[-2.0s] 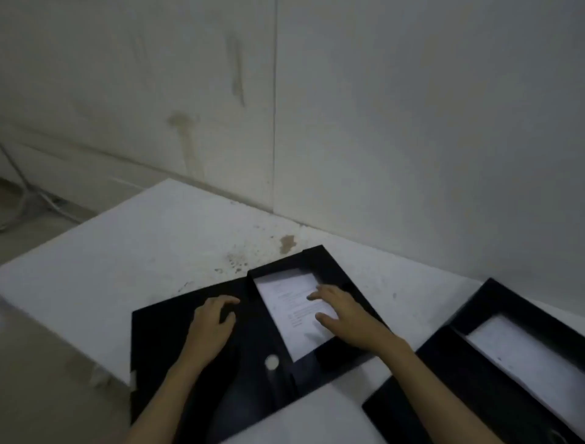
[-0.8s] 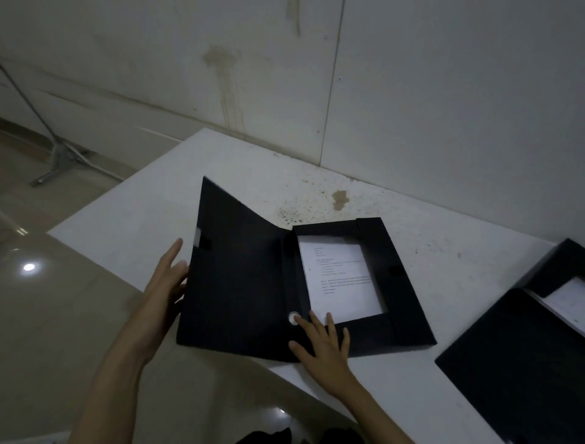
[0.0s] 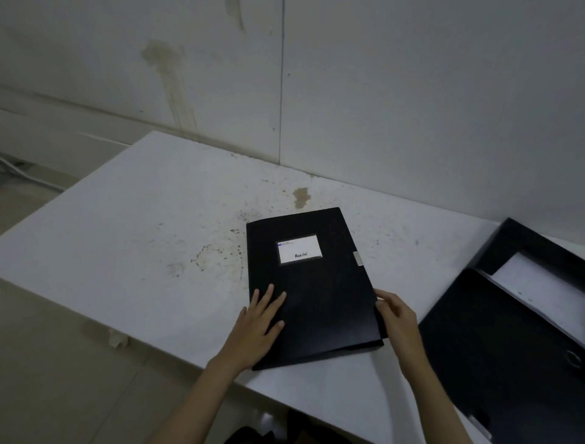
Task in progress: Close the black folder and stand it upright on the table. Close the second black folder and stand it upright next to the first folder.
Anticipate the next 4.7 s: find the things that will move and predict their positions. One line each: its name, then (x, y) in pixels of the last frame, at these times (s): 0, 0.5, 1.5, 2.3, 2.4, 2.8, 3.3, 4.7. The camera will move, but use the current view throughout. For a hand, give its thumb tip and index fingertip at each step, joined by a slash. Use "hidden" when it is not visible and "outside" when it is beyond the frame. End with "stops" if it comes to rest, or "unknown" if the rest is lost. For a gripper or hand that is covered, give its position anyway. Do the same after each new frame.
black box folder: (313, 286) (304, 287) (202, 182) (94, 110) (102, 100) (129, 83) (129, 84) hidden
left hand: (283, 319)/(282, 289) (284, 320)/(276, 286) (141, 165)/(138, 160) (91, 152)/(83, 144) (102, 142)/(87, 134) (125, 118)/(110, 111) (130, 121)/(113, 113) (375, 306)/(382, 307)
right hand: (377, 302)/(368, 290) (330, 291)/(349, 264) (235, 192)/(260, 158) (59, 123)/(44, 85) (69, 115)/(56, 79) (107, 94)/(102, 66) (115, 99)/(96, 50) (438, 354)/(441, 335)

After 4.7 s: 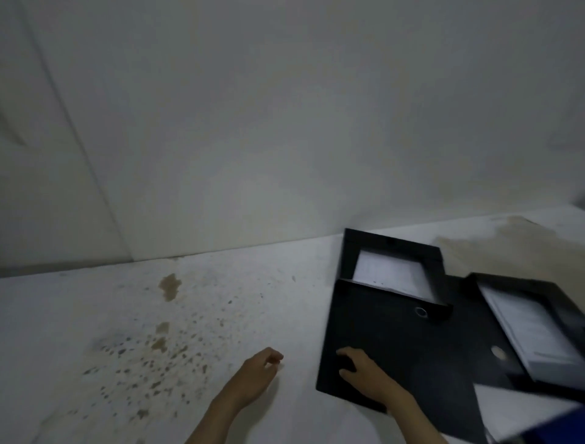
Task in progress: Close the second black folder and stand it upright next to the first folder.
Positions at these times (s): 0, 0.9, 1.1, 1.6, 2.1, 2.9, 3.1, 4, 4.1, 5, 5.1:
black box folder: (393, 307) (381, 310) (355, 311) (282, 329) (317, 302) (320, 320) (320, 320) (117, 376) (61, 376) outside outside
left hand: (276, 364)/(285, 359) (293, 348)/(290, 342) (270, 327)/(267, 327) (162, 275)/(184, 279) (291, 319)/(289, 300) (322, 347)/(300, 316) (327, 349)/(300, 320) (26, 378)/(13, 386) outside outside outside
right hand: (343, 373)/(339, 353) (318, 370)/(316, 350) (270, 349)/(270, 330) (268, 328)/(263, 319) (337, 249)/(319, 253) (344, 319)/(347, 292) (344, 318)/(348, 291) (176, 384)/(181, 336) (130, 390)/(145, 332) outside outside

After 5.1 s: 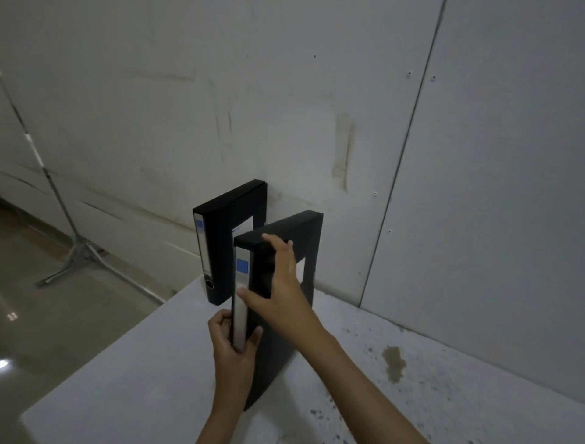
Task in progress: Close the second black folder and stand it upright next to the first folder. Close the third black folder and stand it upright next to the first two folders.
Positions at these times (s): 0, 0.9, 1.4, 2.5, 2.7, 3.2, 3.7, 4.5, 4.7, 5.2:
black box folder: (277, 302) (245, 230) (242, 228) (248, 253) stops
left hand: (260, 331)/(235, 314) (233, 269)/(205, 250) (243, 268)/(204, 250) outside outside outside outside outside outside outside
right hand: (236, 291)/(256, 235) (216, 241)/(224, 218) (213, 241)/(218, 210) outside outside outside outside outside outside unknown

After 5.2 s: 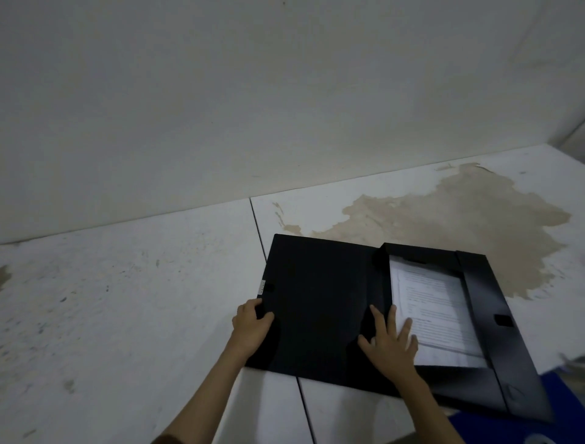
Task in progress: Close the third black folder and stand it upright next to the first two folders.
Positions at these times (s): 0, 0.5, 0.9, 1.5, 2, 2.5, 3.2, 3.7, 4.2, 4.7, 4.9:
black box folder: (402, 320) (387, 309) (282, 301) (302, 298) (299, 301) (297, 302) outside outside outside outside outside
left hand: (272, 313)/(263, 299) (245, 296)/(244, 274) (133, 287)/(138, 263) (289, 329)/(293, 302) (290, 343)/(295, 311) (278, 345)/(247, 310) outside outside outside outside outside
right hand: (358, 335)/(375, 305) (338, 324)/(351, 296) (252, 317)/(250, 298) (356, 277)/(345, 279) (330, 317)/(350, 286) (327, 322)/(349, 295) (27, 411)/(37, 353) outside outside outside outside

